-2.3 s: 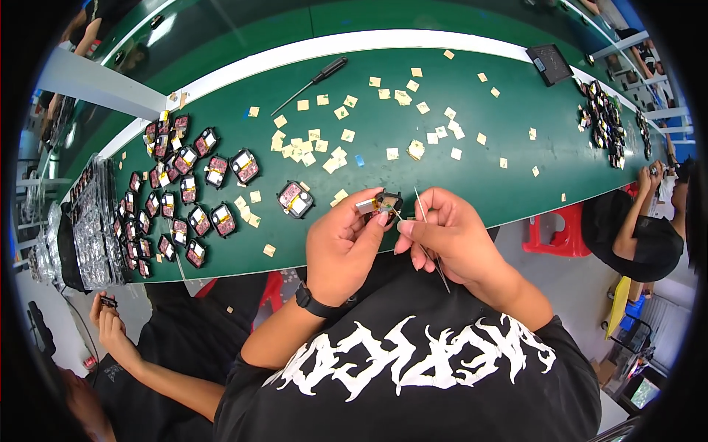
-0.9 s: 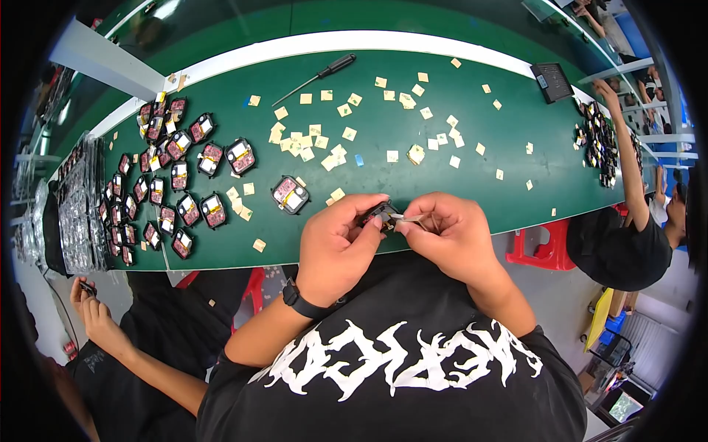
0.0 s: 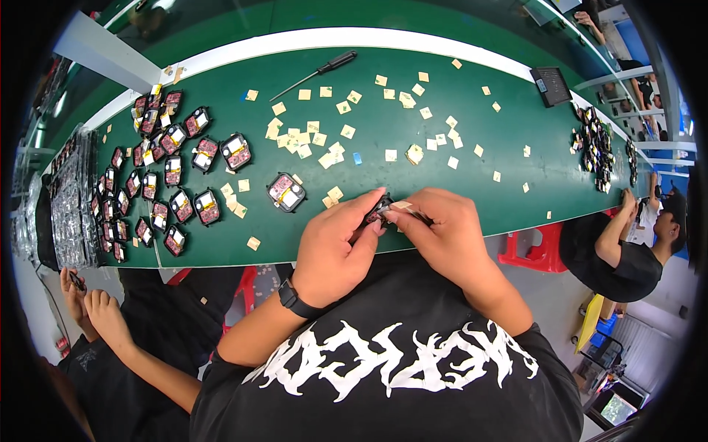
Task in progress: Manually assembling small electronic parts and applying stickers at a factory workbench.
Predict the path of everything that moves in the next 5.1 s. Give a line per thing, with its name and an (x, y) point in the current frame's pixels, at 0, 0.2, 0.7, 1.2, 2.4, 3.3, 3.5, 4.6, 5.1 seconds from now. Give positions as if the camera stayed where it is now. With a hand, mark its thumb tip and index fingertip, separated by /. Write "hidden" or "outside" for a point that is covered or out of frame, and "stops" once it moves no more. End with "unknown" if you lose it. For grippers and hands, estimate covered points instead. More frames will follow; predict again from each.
metal tweezers: (418, 217) (429, 202) (443, 205) (568, 181) hidden hidden hidden hidden (502, 223)
black smartwatch module with battery: (378, 210) (380, 218) (376, 212) (374, 209) (226, 192) (234, 190) stops
black smartwatch module with battery: hidden hidden hidden hidden hidden hidden hidden (522, 168) (424, 216)
left hand: (374, 225)/(380, 193) (372, 230)/(384, 197) (377, 225)/(383, 194) (379, 215)/(382, 190) (223, 192)/(212, 177) unknown
right hand: (396, 216)/(398, 208) (390, 214)/(407, 202) (440, 198)/(440, 194) (560, 168)/(567, 170) (572, 145)/(572, 149) (576, 138)/(579, 134) (578, 138)/(580, 134) (523, 195)/(531, 180) (483, 214)/(475, 208)

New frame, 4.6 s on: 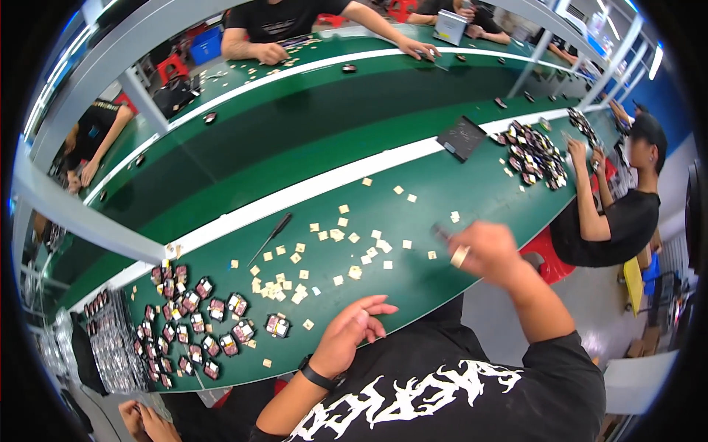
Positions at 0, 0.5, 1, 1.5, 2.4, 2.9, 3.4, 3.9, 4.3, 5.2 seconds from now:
metal tweezers: hidden (438, 291) (404, 321) (384, 321) (383, 313) (382, 310) (388, 305) (392, 292) (388, 297) (395, 299)
black smartwatch module with battery: (445, 236) (376, 311) (357, 300) (356, 302) stops
left hand: (365, 315)/(386, 301) (375, 313)/(369, 281) (359, 307)/(331, 274) (355, 311)/(340, 289) (355, 311)/(345, 302) (355, 310)/(346, 299) (360, 311)/(351, 295) (361, 307)/(345, 282) (360, 309)/(355, 291) (360, 309)/(355, 297)
right hand: (456, 256)/(454, 243) (418, 292)/(412, 289) (393, 302)/(394, 317) (371, 312)/(379, 308) (368, 314)/(381, 309) (368, 311)/(381, 308) (372, 313)/(374, 297) (376, 300)/(381, 296) stops

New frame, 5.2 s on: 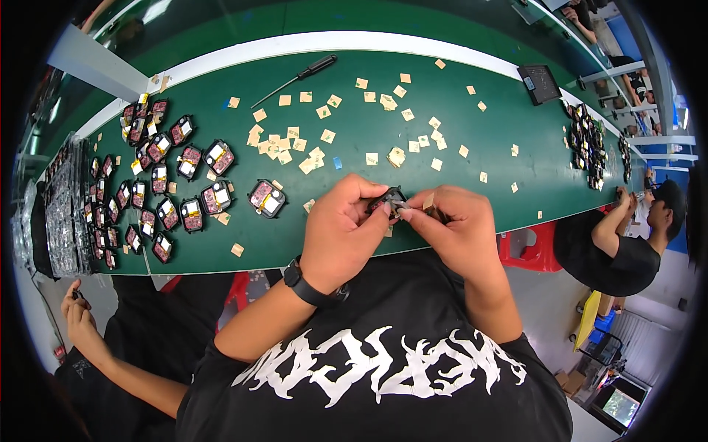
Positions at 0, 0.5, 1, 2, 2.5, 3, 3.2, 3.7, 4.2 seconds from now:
metal tweezers: (434, 213) (432, 206) (431, 210) (429, 196) (460, 202) (450, 214) (446, 219) (435, 232) (453, 233)
black smartwatch module with battery: (387, 204) (388, 202) (387, 201) (387, 203) (388, 205) (390, 206) (392, 211) (395, 215) (399, 215)
left hand: (384, 210)/(384, 192) (383, 213)/(387, 189) (383, 213)/(385, 188) (387, 216)/(391, 190) (391, 214)/(394, 190) (389, 213)/(397, 192) (391, 216)/(401, 197) (392, 216)/(403, 200) (396, 221)/(409, 208)
right hand: (410, 212)/(413, 207) (405, 205)/(408, 202) (403, 202)/(408, 201) (396, 200)/(408, 205) (435, 195)/(434, 204) (426, 234)/(406, 213) (430, 235)/(409, 218) (418, 228)/(422, 216) (428, 237)/(416, 224)

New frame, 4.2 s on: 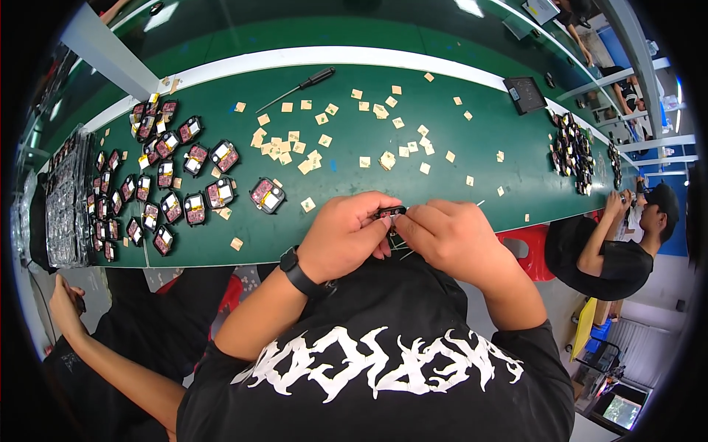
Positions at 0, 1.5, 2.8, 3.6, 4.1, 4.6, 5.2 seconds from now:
metal tweezers: (440, 230) (483, 215) (341, 210) (512, 193) (554, 177) (483, 232) (443, 218)
black smartwatch module with battery: (389, 214) (373, 207) (174, 195) (115, 160) hidden hidden hidden
black smartwatch module with battery: hidden hidden hidden hidden (550, 158) (442, 205) (368, 203)
left hand: (387, 220)/(400, 209) (377, 212)/(382, 194) (178, 201)/(171, 188) (117, 165)/(114, 157) (172, 149)/(169, 137) (405, 219)/(409, 192) (368, 210)/(370, 181)
right hand: (417, 234)/(405, 221) (470, 213)/(474, 194) (342, 218)/(334, 195) (508, 186)/(512, 179) (548, 162)/(549, 166) (464, 229)/(461, 218) (436, 200)/(427, 222)

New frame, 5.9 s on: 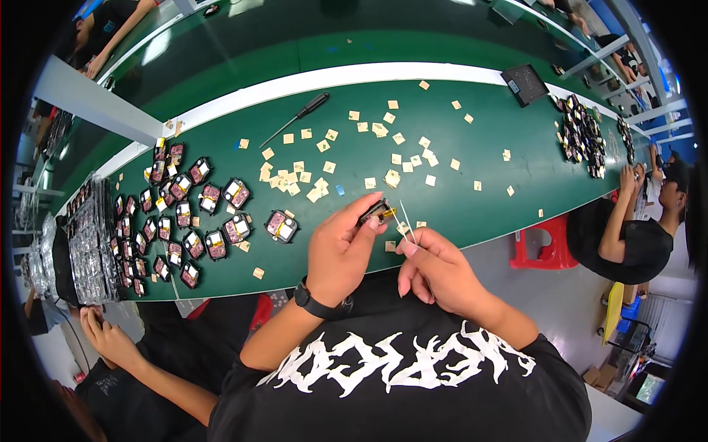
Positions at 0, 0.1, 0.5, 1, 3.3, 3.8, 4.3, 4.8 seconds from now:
metal tweezers: (410, 236) (409, 232) (403, 226) (389, 231) (387, 231) (386, 232) (378, 236) (412, 202)
black smartwatch module with battery: (375, 212) (371, 208) (362, 206) (359, 207) (362, 209) (362, 211) (369, 208) (374, 206)
left hand: (374, 222)/(377, 195) (371, 218)/(374, 191) (363, 212)/(366, 189) (360, 212)/(358, 192) (361, 218)/(363, 195) (359, 216)/(359, 195) (355, 209)/(363, 187) (372, 209)/(379, 188)
right hand: (410, 241)/(401, 251) (407, 235)/(400, 250) (399, 232)/(401, 248) (387, 239)/(393, 257) (387, 242)/(392, 263) (385, 243)/(392, 255) (382, 239)/(378, 214) (393, 210)/(390, 209)

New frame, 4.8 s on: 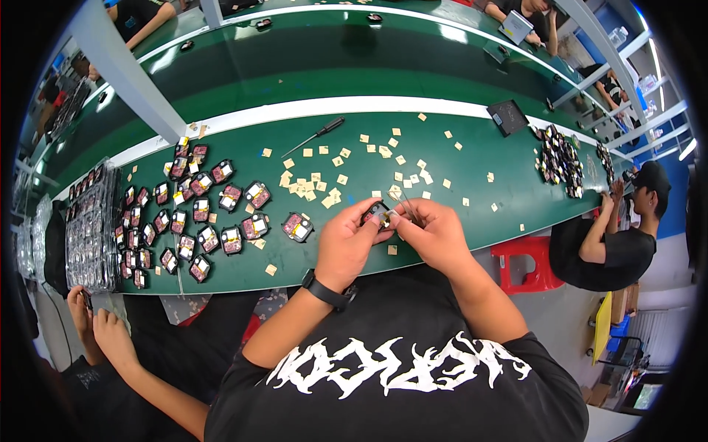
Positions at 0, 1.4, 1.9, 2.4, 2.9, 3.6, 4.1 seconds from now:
metal tweezers: (412, 212) (408, 219) (406, 216) (407, 212) (453, 243) (440, 199) (539, 191)
black smartwatch module with battery: (378, 215) (377, 217) (379, 215) (383, 227) (415, 261) (256, 230) (174, 234)
left hand: (377, 217)/(382, 201) (377, 219)/(382, 206) (377, 223)/(385, 204) (381, 237)/(390, 214) (393, 281)/(419, 230) (252, 247)/(248, 224) (176, 231)/(169, 230)
right hand: (395, 218)/(392, 219) (393, 226)/(393, 219) (386, 223)/(391, 220) (389, 225)/(395, 224) (431, 252)/(425, 249) (431, 202)/(429, 204) (530, 186)/(533, 187)

